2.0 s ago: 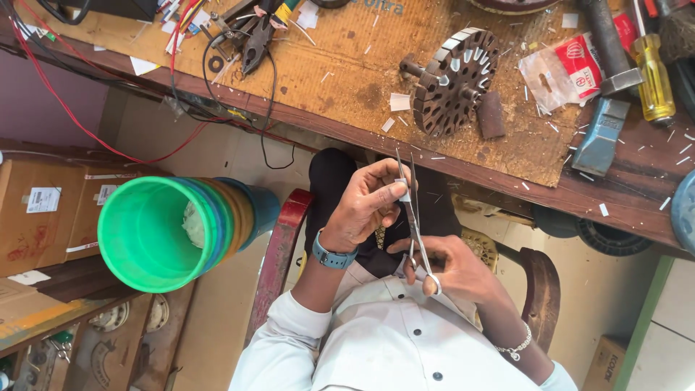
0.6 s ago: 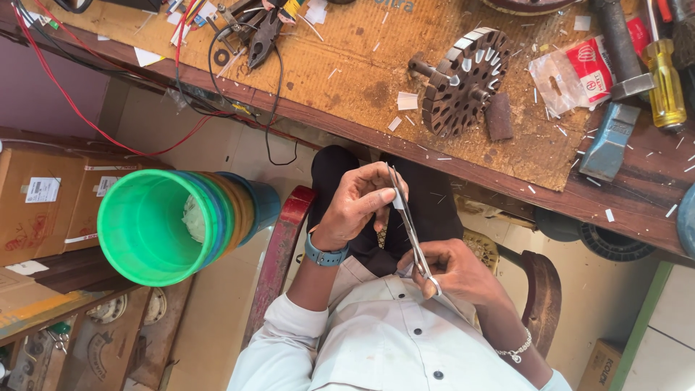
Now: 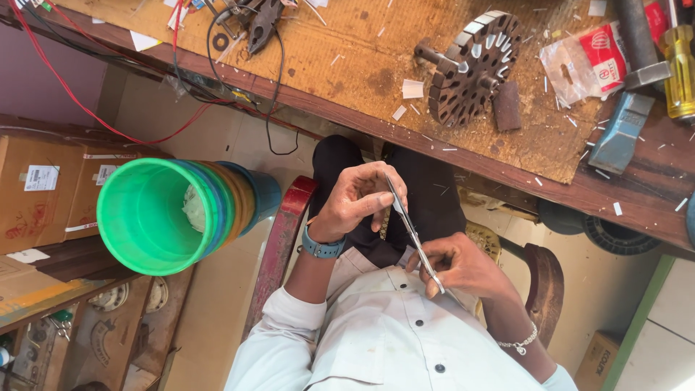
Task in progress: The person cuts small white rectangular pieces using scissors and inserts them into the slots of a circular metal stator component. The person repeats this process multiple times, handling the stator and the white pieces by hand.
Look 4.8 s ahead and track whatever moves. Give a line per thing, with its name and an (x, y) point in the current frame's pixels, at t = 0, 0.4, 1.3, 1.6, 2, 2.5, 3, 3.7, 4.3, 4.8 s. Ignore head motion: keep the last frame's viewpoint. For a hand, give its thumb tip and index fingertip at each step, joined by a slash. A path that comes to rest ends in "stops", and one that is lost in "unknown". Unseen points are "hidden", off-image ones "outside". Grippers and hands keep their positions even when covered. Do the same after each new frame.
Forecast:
steel scissors: (414, 236) (414, 227) (656, 176) stops
small white rectangular piece: (396, 203) (395, 193) (438, 210) (462, 217) (450, 213) (434, 225) (441, 208) (458, 224) (435, 223) (439, 213)
left hand: (390, 197)/(396, 196) (386, 187)/(389, 184) (433, 210)/(430, 175) (455, 220)/(454, 204) (445, 217)/(442, 206) (430, 222)/(424, 222) (439, 210)/(432, 212) (459, 239)/(459, 226) (444, 226)/(425, 224) (439, 214)/(429, 218)
right hand: (425, 295)/(414, 273) (421, 284)/(418, 260) (536, 205)/(546, 177) (461, 233)/(466, 217) (451, 224)/(454, 218) (439, 233)/(444, 228) (448, 212)/(454, 203) (462, 213)/(461, 213) (437, 220)/(439, 218) (440, 223)/(444, 216)

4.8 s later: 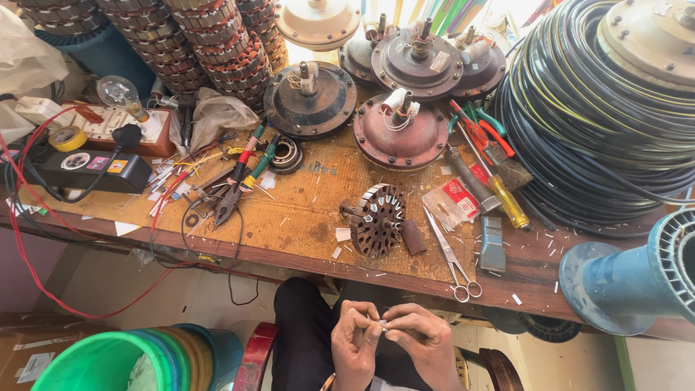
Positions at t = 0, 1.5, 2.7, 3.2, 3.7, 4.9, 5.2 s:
small white rectangular piece: (383, 325) (376, 215) hidden hidden hidden hidden hidden
small white rectangular piece: (343, 234) hidden (343, 231) (335, 232) (367, 284) (381, 299) (329, 289)
left hand: (381, 323)/(375, 330) (376, 236)/(362, 207) (345, 239)/(340, 223) (336, 244)/(339, 239) (367, 297)/(366, 296) (374, 303)/(371, 300) (343, 290)/(343, 292)
right hand: (387, 335)/(389, 328) (382, 219)/(385, 210) (428, 232)/(431, 227) (410, 270)/(409, 267) (376, 289)/(374, 273) (391, 308)/(395, 301) (466, 291)/(474, 279)

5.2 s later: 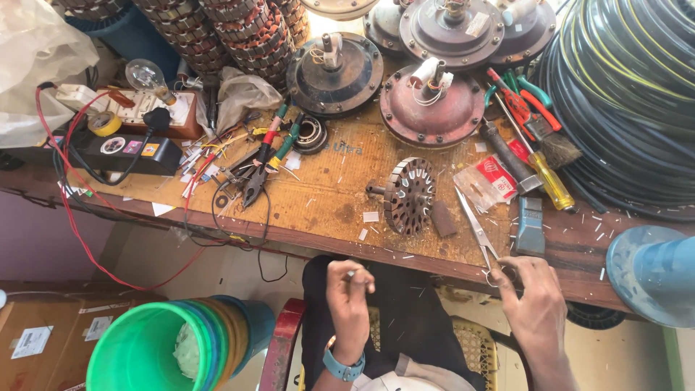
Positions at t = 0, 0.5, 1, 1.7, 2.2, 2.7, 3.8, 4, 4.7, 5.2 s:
steel scissors: (481, 237) (486, 254) (456, 317) (387, 312) (359, 285) (368, 289) (368, 314) (370, 314) (469, 279) (514, 293)
small white rectangular piece: (351, 274) (399, 289) (405, 302) (367, 282) (375, 276) (371, 273) (363, 290) (363, 287) (394, 313) (392, 319)
left hand: (364, 272)/(365, 273) (395, 288)/(394, 284) (405, 296)/(402, 289) (365, 275)/(371, 273) (371, 269)/(378, 266) (367, 266)/(373, 263) (356, 279)/(361, 279) (358, 274)/(364, 275) (399, 324)/(405, 268) (393, 316)/(387, 270)
right hand: (493, 273)/(502, 261) (510, 302)/(528, 271) (448, 360)/(440, 332) (390, 366)/(375, 353) (401, 363)/(376, 346) (390, 359)/(383, 349) (401, 377)/(398, 370) (401, 372)/(396, 363) (399, 317)/(401, 303) (409, 311)/(415, 302)

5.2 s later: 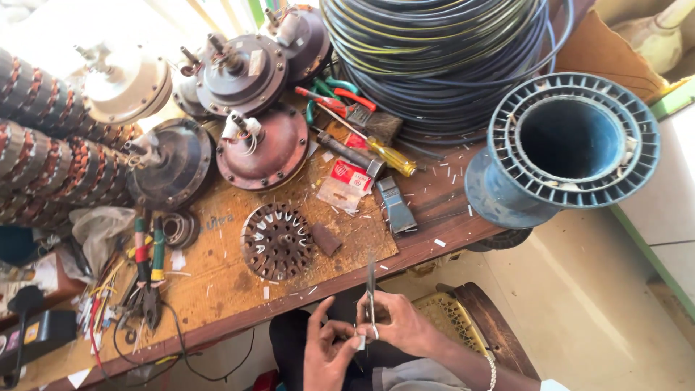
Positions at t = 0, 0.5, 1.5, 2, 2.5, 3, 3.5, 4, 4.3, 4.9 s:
steel scissors: (371, 299) (417, 325) (376, 302) (381, 302) (327, 357) (342, 356) (339, 347) (346, 343) stops
small white rectangular piece: (359, 342) (347, 342) (362, 340) (352, 337) (311, 333) (315, 328) (312, 322) (308, 327) stops
left hand: (359, 339)/(333, 301) (344, 347)/(345, 339) (363, 343)/(356, 340) (351, 338)/(347, 336) (302, 328)/(293, 308) (304, 327)/(313, 313) (303, 321)/(310, 309) (298, 324)/(307, 314) (301, 325)/(310, 317) (300, 329)/(308, 322)
right hand: (357, 333)/(362, 319) (359, 340)/(369, 327) (363, 343)/(367, 327) (350, 337)/(354, 321) outside outside outside/(353, 379) outside/(366, 382) outside/(362, 383) outside/(378, 390)

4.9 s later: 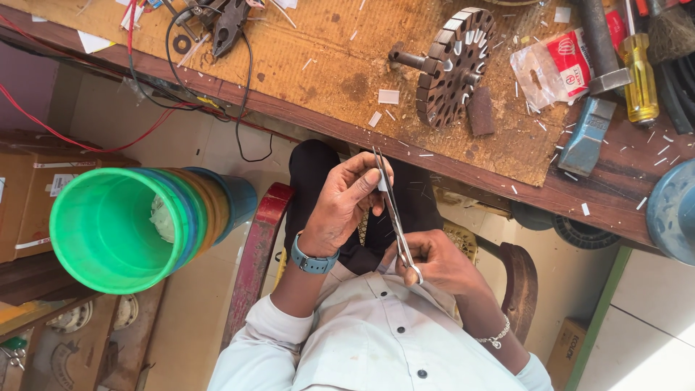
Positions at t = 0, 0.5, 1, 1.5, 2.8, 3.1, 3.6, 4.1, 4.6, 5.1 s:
steel scissors: (396, 220) (400, 222) (565, 178) (568, 120) stops
small white rectangular piece: (382, 181) (386, 185) (385, 183) (389, 194) (416, 211) (425, 201) (430, 212) (447, 235) (432, 236) (448, 224)
left hand: (375, 173)/(387, 172) (382, 174)/(392, 173) (380, 178)/(385, 173) (386, 190)/(389, 185) (417, 212)/(412, 212) (422, 206)/(413, 206) (424, 218)/(415, 215) (435, 258)/(437, 237) (439, 243)/(423, 241) (451, 231)/(441, 220)
right hand: (396, 283)/(388, 268) (403, 275)/(396, 268) (538, 203)/(576, 163) (530, 182)/(541, 156) (421, 216)/(423, 211) (431, 206)/(439, 197) (438, 212)/(444, 205) (458, 221)/(467, 221) (435, 244)/(438, 234) (451, 233)/(455, 230)

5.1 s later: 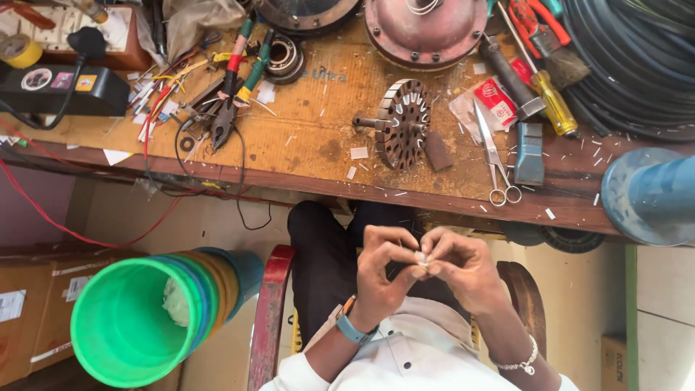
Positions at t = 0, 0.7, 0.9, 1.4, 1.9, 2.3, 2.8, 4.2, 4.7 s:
slotted round metal stator: (403, 124) (387, 117) (388, 123) (394, 120) (390, 123) (384, 127) (396, 126) stops
small white rectangular piece: (421, 258) (386, 131) (385, 135) (388, 129) (382, 129) hidden hidden hidden hidden
small white rectangular piece: (358, 153) hidden hidden hidden hidden hidden (354, 155) hidden (376, 259)
left hand: (423, 262)/(413, 255) (383, 155)/(365, 119) (379, 155)/(366, 116) (378, 151)/(367, 113) (380, 155)/(364, 119) (380, 155)/(371, 126) (353, 159)/(346, 140) (368, 259)/(373, 237) (379, 260)/(373, 254)
right hand: (428, 266)/(431, 264) (391, 135)/(394, 125) (389, 134)/(392, 127) (398, 132)/(398, 117) (392, 137)/(392, 122) (388, 142)/(390, 130) (460, 157)/(464, 158) (385, 261)/(386, 250) (391, 263)/(395, 256)

